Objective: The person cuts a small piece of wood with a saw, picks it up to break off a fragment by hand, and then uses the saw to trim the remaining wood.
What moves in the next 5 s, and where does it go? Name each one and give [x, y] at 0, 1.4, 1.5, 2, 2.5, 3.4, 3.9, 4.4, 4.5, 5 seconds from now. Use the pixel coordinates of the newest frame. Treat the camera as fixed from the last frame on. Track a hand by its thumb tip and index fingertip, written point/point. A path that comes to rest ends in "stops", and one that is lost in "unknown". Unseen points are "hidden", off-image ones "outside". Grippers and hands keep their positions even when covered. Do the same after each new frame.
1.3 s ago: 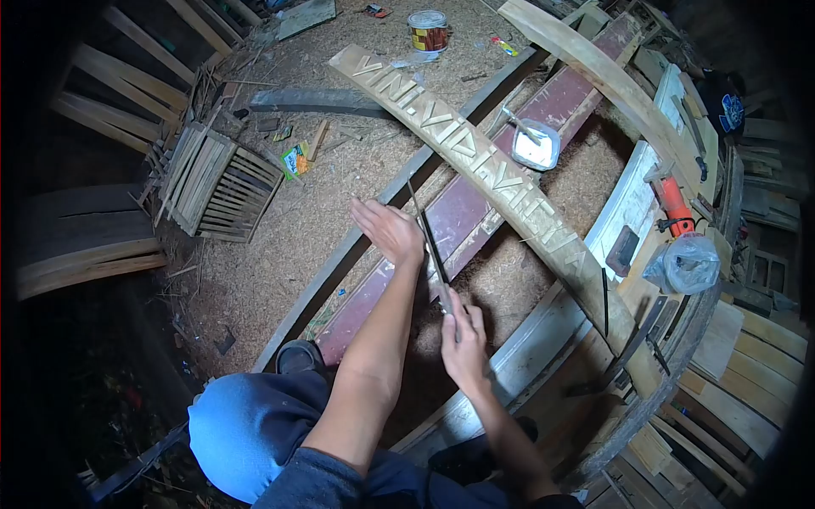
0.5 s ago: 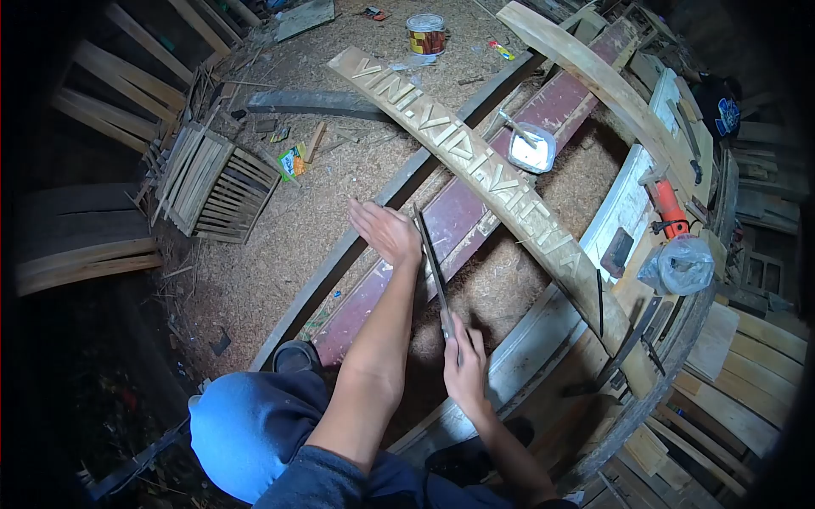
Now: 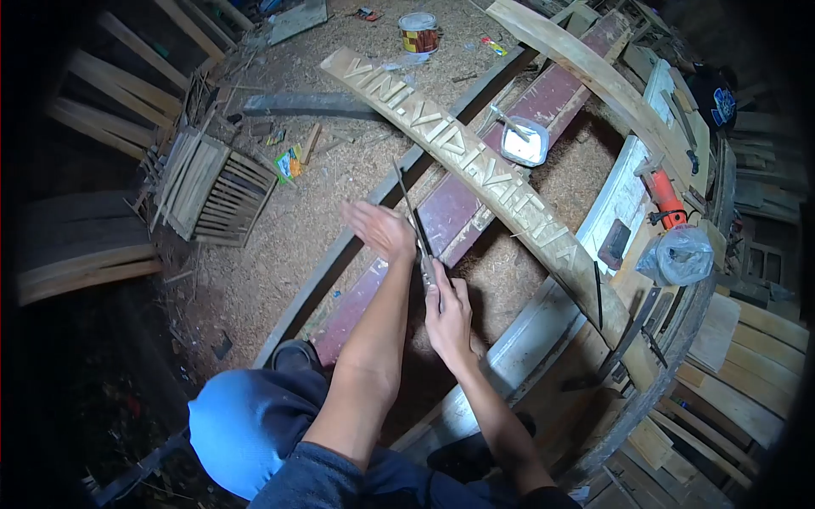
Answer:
hand saw with dark handle: [419, 232] [421, 240] [425, 256] [430, 260] [422, 239] [428, 256] [426, 279] [405, 233] [400, 239] [383, 232]
thin pale wooden strip: hidden hidden hidden hidden hidden hidden hidden [295, 258] [281, 264] [248, 273]
left hand: [378, 202]/[358, 198] [376, 203]/[355, 199] [378, 203]/[356, 199] [379, 200]/[358, 195] [379, 203]/[360, 195] [380, 204]/[362, 198] [374, 208]/[354, 200] [281, 235]/[257, 237] [269, 239]/[246, 241] [240, 251]/[216, 251]
right hand: [434, 287]/[438, 257] [440, 299]/[442, 271] [445, 315]/[446, 287] [449, 321]/[449, 293] [442, 300]/[444, 272] [449, 327]/[452, 298] [445, 342]/[454, 317] [413, 277]/[425, 252] [411, 281]/[421, 257] [411, 294]/[411, 269]

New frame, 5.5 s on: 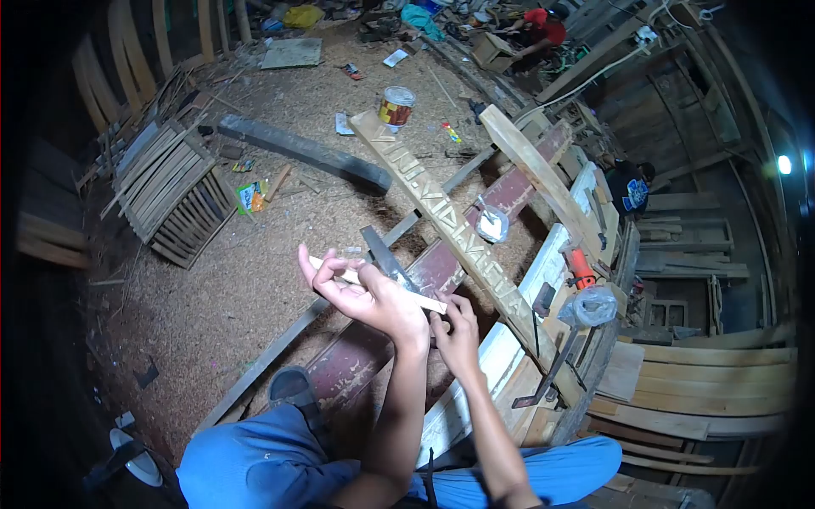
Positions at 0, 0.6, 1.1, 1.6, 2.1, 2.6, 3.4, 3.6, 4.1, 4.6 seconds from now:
thin pale wooden strip: [378, 284] [522, 341] [563, 336] [559, 341] [552, 340] [550, 336] [566, 314] [578, 320] [583, 318] [573, 304]
left hand: [365, 260]/[343, 256] [515, 307]/[496, 317] [551, 317]/[535, 330] [551, 327]/[513, 338] [541, 319]/[507, 330] [538, 309]/[511, 316] [575, 312]/[548, 289] [584, 333]/[592, 312] [583, 341]/[598, 328] [579, 343]/[595, 328]
right hand: [435, 312]/[438, 291] [564, 373]/[560, 349] [598, 361]/[601, 334] [597, 367]/[605, 343] [590, 371]/[597, 349] [598, 367]/[587, 348] [610, 348]/[607, 333] [603, 351]/[605, 335] [590, 369]/[604, 354] [589, 367]/[606, 355]

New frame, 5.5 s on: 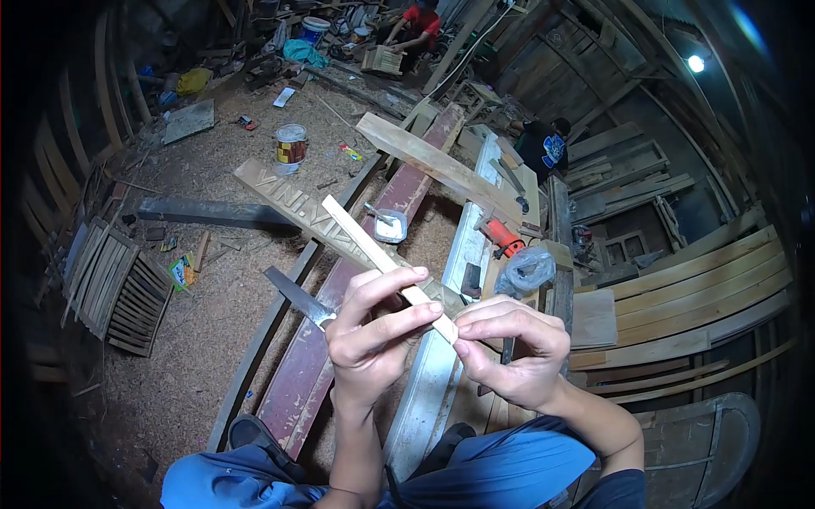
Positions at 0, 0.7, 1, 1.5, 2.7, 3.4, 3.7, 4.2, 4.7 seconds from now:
hand saw with dark handle: [313, 309] [313, 309] [313, 309] [313, 309] [320, 335] [327, 331] [323, 338] stops
thin pale wooden strip: [391, 270] [381, 250] [367, 266] [320, 313] [287, 346] [292, 317] [289, 314] [290, 318] [292, 320]
left hand: [435, 324]/[439, 303] [423, 302]/[428, 279] [396, 276]/[387, 247] [348, 305]/[346, 297] [315, 339]/[303, 332] [317, 333]/[300, 310] stops
right hand: [455, 342]/[462, 328] [440, 315]/[449, 305] [421, 298]/[423, 285] [374, 314]/[372, 299] [349, 377]/[348, 353] [346, 375]/[353, 353] [339, 379]/[344, 357] stops

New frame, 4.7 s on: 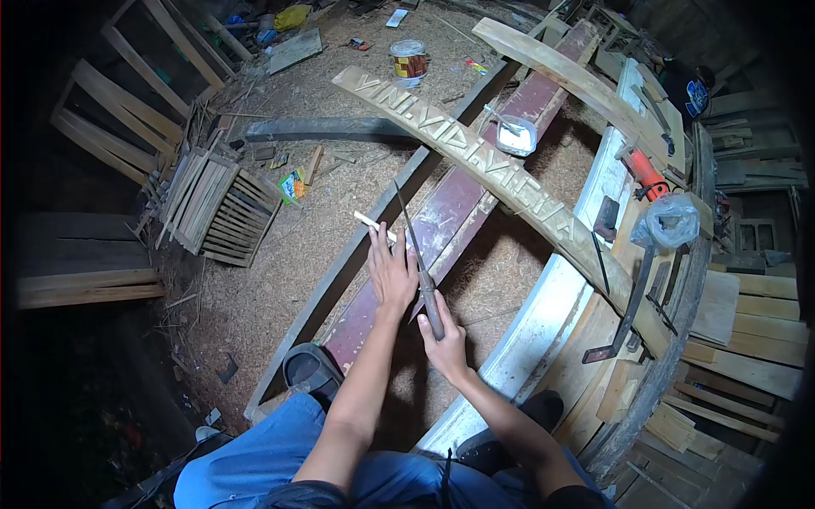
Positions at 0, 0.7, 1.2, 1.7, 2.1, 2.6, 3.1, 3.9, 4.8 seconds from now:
hand saw with dark handle: [419, 260] [422, 279] [424, 285] [435, 262] [429, 247] [421, 242] [426, 244] stops
left hand: [410, 247]/[399, 226] [412, 250]/[397, 230] [409, 243]/[394, 236] [407, 237]/[393, 232] [408, 231]/[398, 226] stops
right hand: [421, 315]/[438, 287] [427, 324]/[441, 295] [432, 335]/[445, 310] [447, 310]/[456, 283] [446, 304]/[455, 276] [439, 303]/[448, 273] [443, 300]/[452, 272] [440, 293]/[450, 266] [442, 282]/[449, 258]

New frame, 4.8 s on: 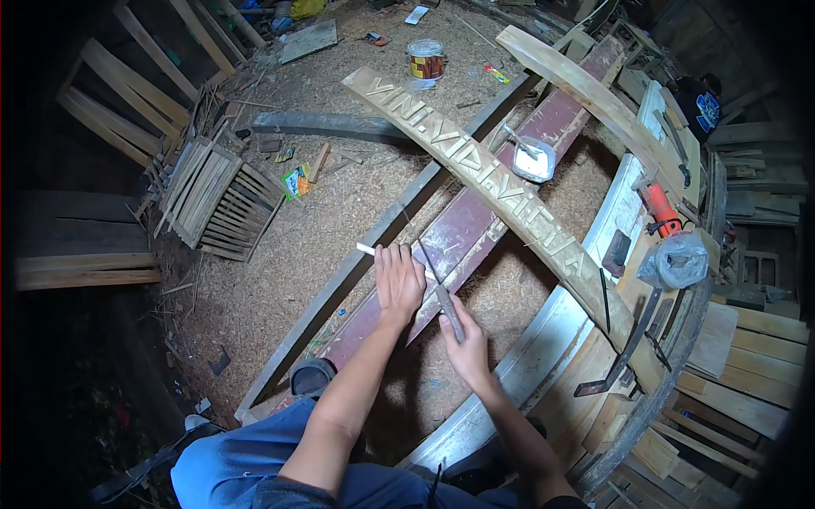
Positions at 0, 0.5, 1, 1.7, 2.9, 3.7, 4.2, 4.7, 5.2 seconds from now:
hand saw with dark handle: [434, 274] [437, 279] [434, 273] [422, 279] [452, 260] [433, 269] [434, 274] stops
thin pale wooden strip: [391, 260] [393, 259] [394, 261] [381, 269] [391, 267] [406, 270] stops
left hand: [415, 257]/[405, 246] [414, 256]/[407, 247] [415, 255]/[404, 243] [416, 274]/[405, 267] [425, 253]/[419, 248] [420, 265]/[421, 252] [429, 270]/[426, 263] stops
right hand: [443, 315]/[452, 290] [450, 320]/[456, 297] [446, 314]/[454, 292] [438, 318]/[445, 296] [458, 307]/[471, 284] [443, 310]/[453, 289] [439, 321]/[451, 296] [444, 318]/[454, 292] [447, 323]/[457, 296]

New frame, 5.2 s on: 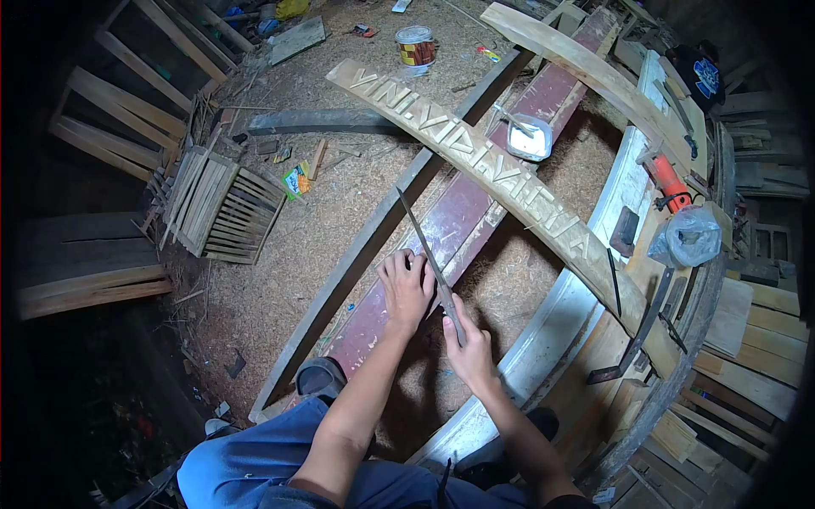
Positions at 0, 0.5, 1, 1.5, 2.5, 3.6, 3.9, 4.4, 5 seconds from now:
hand saw with dark handle: [434, 266] [430, 254] [429, 252] [431, 256] [429, 251] [424, 245] [427, 248] [435, 264] [432, 217]
thin pale wooden strip: [407, 263] [408, 262] [408, 263] [407, 262] hidden hidden hidden hidden [419, 251]
right hand: [445, 316]/[454, 287] [442, 304]/[450, 275] [440, 302]/[448, 273] [445, 303]/[451, 274] [444, 294]/[449, 266] [437, 289]/[443, 262] [439, 287]/[444, 259] [451, 309]/[455, 279] [443, 256]/[452, 235]

